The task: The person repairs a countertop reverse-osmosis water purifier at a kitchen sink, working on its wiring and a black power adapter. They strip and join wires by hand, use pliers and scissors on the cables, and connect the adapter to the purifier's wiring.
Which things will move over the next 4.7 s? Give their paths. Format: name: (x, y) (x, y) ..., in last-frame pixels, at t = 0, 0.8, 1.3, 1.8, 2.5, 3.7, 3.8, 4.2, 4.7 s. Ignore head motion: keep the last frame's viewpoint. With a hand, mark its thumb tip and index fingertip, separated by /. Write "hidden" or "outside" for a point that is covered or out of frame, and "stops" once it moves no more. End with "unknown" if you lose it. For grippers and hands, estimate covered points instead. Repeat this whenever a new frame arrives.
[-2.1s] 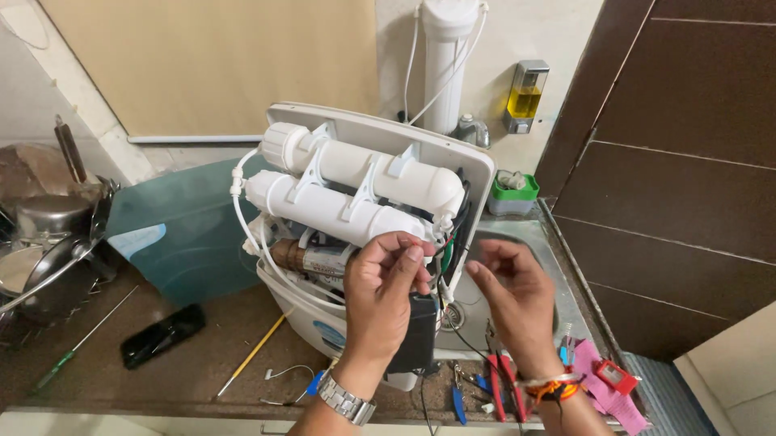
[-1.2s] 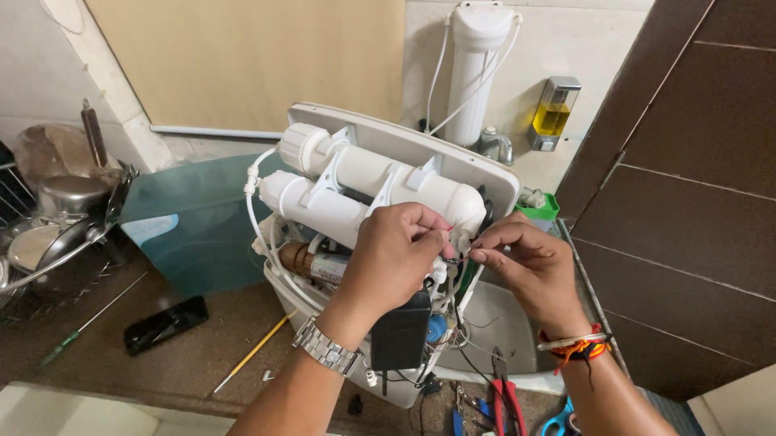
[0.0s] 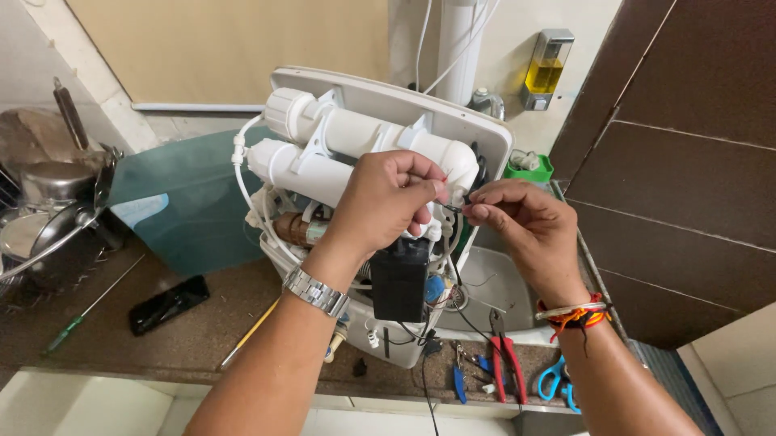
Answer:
black power adapter: (399, 281) (412, 287) (406, 294) (409, 295) (407, 305) (413, 295) (414, 292) (417, 298) (419, 305)
left hand: (439, 184)/(441, 184) (461, 194)/(461, 197) (463, 201)/(460, 204) (455, 197)/(453, 204) (451, 191)/(452, 199) (457, 194)/(460, 194) (453, 193)/(461, 192) (455, 191)/(453, 157) (466, 194)/(456, 155)
right hand: (481, 209)/(481, 202) (476, 206)/(476, 197) (479, 220)/(476, 178) (536, 195)/(530, 194) (480, 208)/(476, 201) (470, 209)/(471, 196) stops

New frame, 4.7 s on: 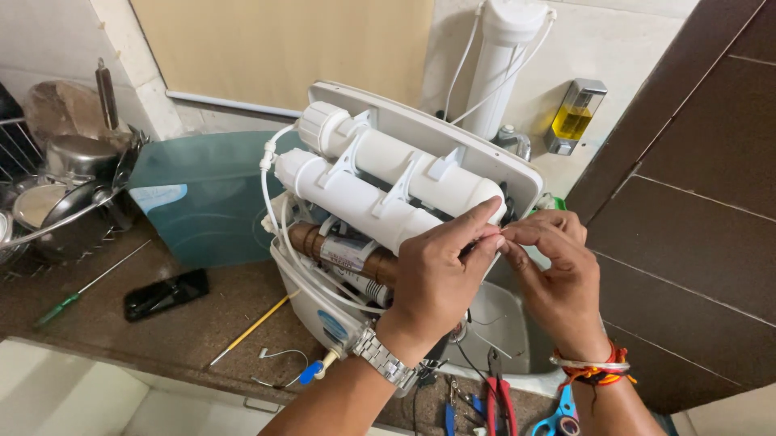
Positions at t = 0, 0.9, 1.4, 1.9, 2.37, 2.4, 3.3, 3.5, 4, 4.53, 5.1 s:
black power adapter: (439, 345) (425, 332) (436, 339) (447, 346) (457, 353) (457, 352) (454, 347) (454, 347) (453, 353) stops
black purifier cable with red lead: (502, 234) (503, 243) (508, 243) (510, 240) (504, 244) (504, 245) (503, 246) (504, 241) (509, 247) stops
left hand: (498, 237)/(493, 197) (500, 250)/(502, 197) (508, 260)/(499, 262) (493, 237)/(494, 233) (491, 233)/(493, 238) (491, 235)/(494, 240) (491, 242)/(495, 248) (497, 242)/(502, 247) (501, 249)/(506, 248) (505, 250)/(508, 249) (504, 253)/(505, 254)
right hand: (500, 247)/(505, 235) (515, 262)/(512, 249) (522, 244)/(524, 241) (528, 255)/(529, 230) (521, 255)/(523, 241) (521, 256)/(523, 244) (510, 271)/(507, 257) (511, 256)/(521, 240) (511, 258)/(546, 239) (511, 257)/(550, 244) (508, 261)/(546, 247)

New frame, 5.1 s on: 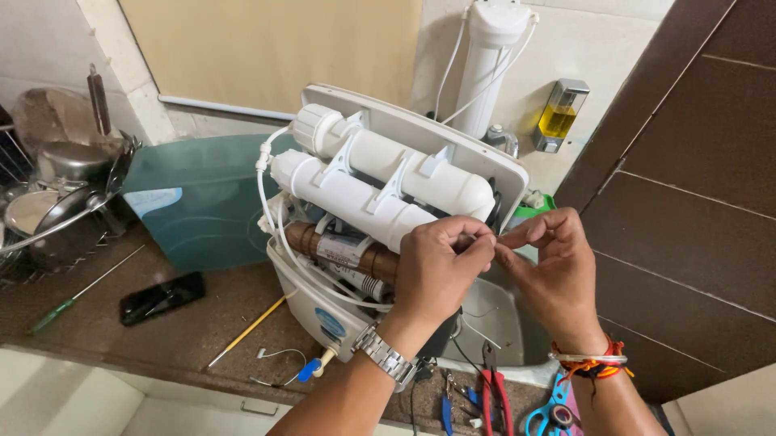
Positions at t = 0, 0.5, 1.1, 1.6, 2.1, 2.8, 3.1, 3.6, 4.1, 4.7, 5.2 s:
black power adapter: (443, 335) (441, 340) (430, 339) (436, 338) (458, 348) stops
left hand: (492, 239)/(494, 240) (496, 234)/(487, 241) (498, 250)/(490, 246) (501, 245)/(501, 269) (504, 258)/(506, 261) (504, 260)/(506, 265) stops
right hand: (497, 249)/(532, 234) (493, 259)/(531, 186) (520, 266)/(496, 239) (515, 265)/(514, 253) (527, 271)/(525, 268) (514, 278)/(520, 270) (539, 271)/(527, 263) (514, 287)/(513, 274) (520, 292)/(515, 274) (516, 286)/(521, 272) (523, 288)/(533, 272)

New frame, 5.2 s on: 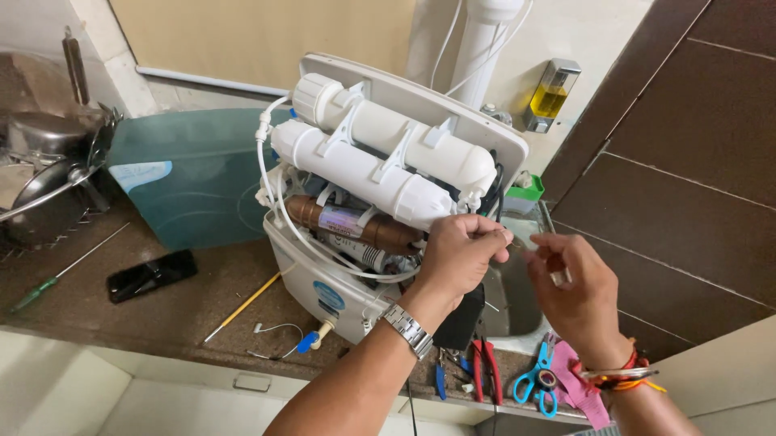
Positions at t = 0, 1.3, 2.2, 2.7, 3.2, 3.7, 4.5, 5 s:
black power adapter: (462, 320) (468, 327) (486, 325) (465, 334) (456, 350) hidden hidden hidden
roll of black electrical tape: (547, 379) (547, 379) (547, 379) (554, 374) (537, 312) (523, 306) stops
black purifier cable with red lead: (500, 213) (503, 221) (511, 225) (494, 234) (505, 231) (498, 230) (494, 237) (497, 239)
left hand: (510, 234)/(508, 239) (509, 239)/(510, 247) (514, 242)/(508, 248) (498, 265)/(496, 260) (530, 314)/(530, 288) (519, 292)/(515, 289) (516, 302)/(513, 293) (508, 293)/(513, 287)
right hand: (529, 256)/(538, 241) (525, 245)/(519, 259) (581, 417)/(591, 407) (547, 381)/(555, 375) (542, 338)/(538, 316) (522, 332)/(527, 310) (521, 329)/(529, 315) (531, 330)/(529, 315)

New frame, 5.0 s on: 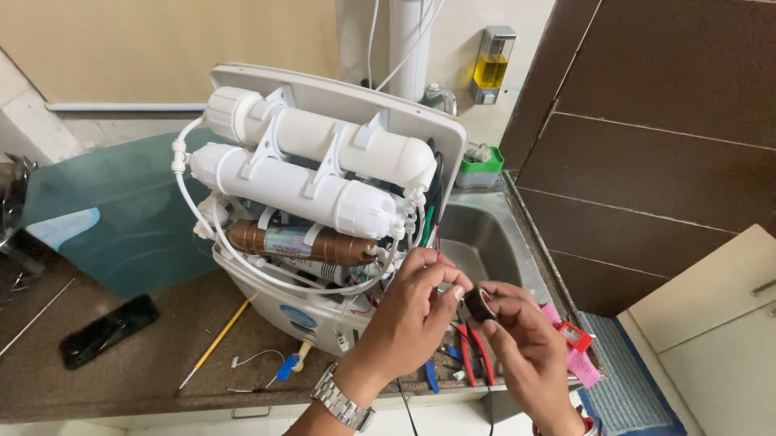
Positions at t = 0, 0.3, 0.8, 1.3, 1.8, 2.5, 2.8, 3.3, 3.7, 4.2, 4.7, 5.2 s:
black power adapter: hidden hidden hidden hidden hidden (418, 336) (415, 324) (402, 329) (422, 336) (418, 309) (422, 313) (425, 318)
roll of black electrical tape: (480, 305) (479, 305) (477, 314) (477, 298) (476, 305) (506, 247) (478, 218) (478, 195) (478, 189) (476, 210) (476, 246) (468, 247)
black purifier cable with red lead: (436, 239) (440, 234) (439, 233) (434, 233) (439, 240) (433, 221) (435, 202) (435, 201) (432, 208) (438, 198) (462, 207) (451, 209)
left hand: (456, 295)/(460, 287) (474, 312)/(479, 284) (471, 304)/(466, 292) (466, 299)/(463, 287) (462, 304)/(455, 292) (428, 263)/(429, 233) (414, 228)/(417, 195) (425, 224)/(410, 178) (416, 226)/(401, 208) (433, 203)/(436, 206) (455, 229)/(453, 223) (444, 236)/(447, 229)
right hand: (489, 325)/(485, 309) (497, 323)/(488, 304) (487, 329)/(478, 317) (485, 318)/(476, 302) (483, 329)/(481, 309) (528, 238)/(488, 241) (505, 199)/(477, 219) (443, 193)/(439, 190) (441, 190)/(439, 181) (448, 209)/(468, 211) (495, 233)/(478, 246) (491, 236)/(476, 238)

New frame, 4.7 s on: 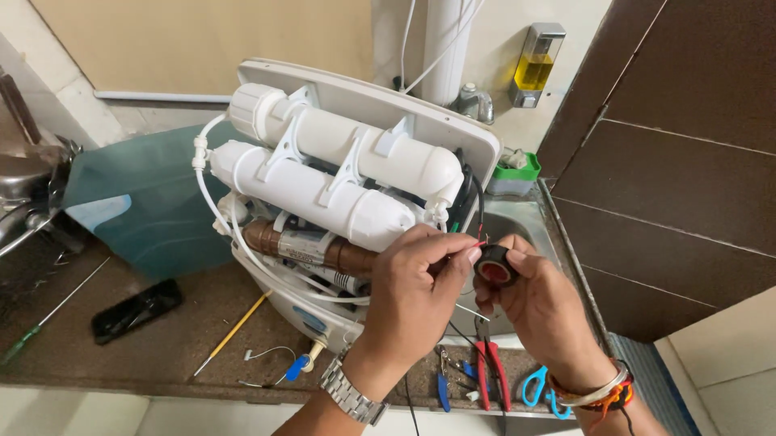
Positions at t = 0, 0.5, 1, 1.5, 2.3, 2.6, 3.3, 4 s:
roll of black electrical tape: (496, 266) (487, 265) (486, 263) (496, 295) (516, 307) (510, 293) (495, 301) (475, 335)
black purifier cable with red lead: (481, 226) (470, 226) (467, 227) (467, 239) (451, 240) (435, 250) (443, 265) (448, 265)
left hand: (472, 251)/(471, 243) (459, 255)/(464, 247) (464, 266)/(469, 256) (490, 294)/(481, 267) (474, 294)/(457, 264) (428, 280)/(441, 261) (454, 316)/(448, 301) (464, 319)/(461, 311)
right hand: (519, 253)/(498, 266) (513, 255)/(497, 256) (509, 250)/(488, 251) (521, 298)/(511, 291) (496, 303)/(520, 311) (495, 292)/(492, 262) (508, 294)/(496, 274) (492, 328)/(489, 282)

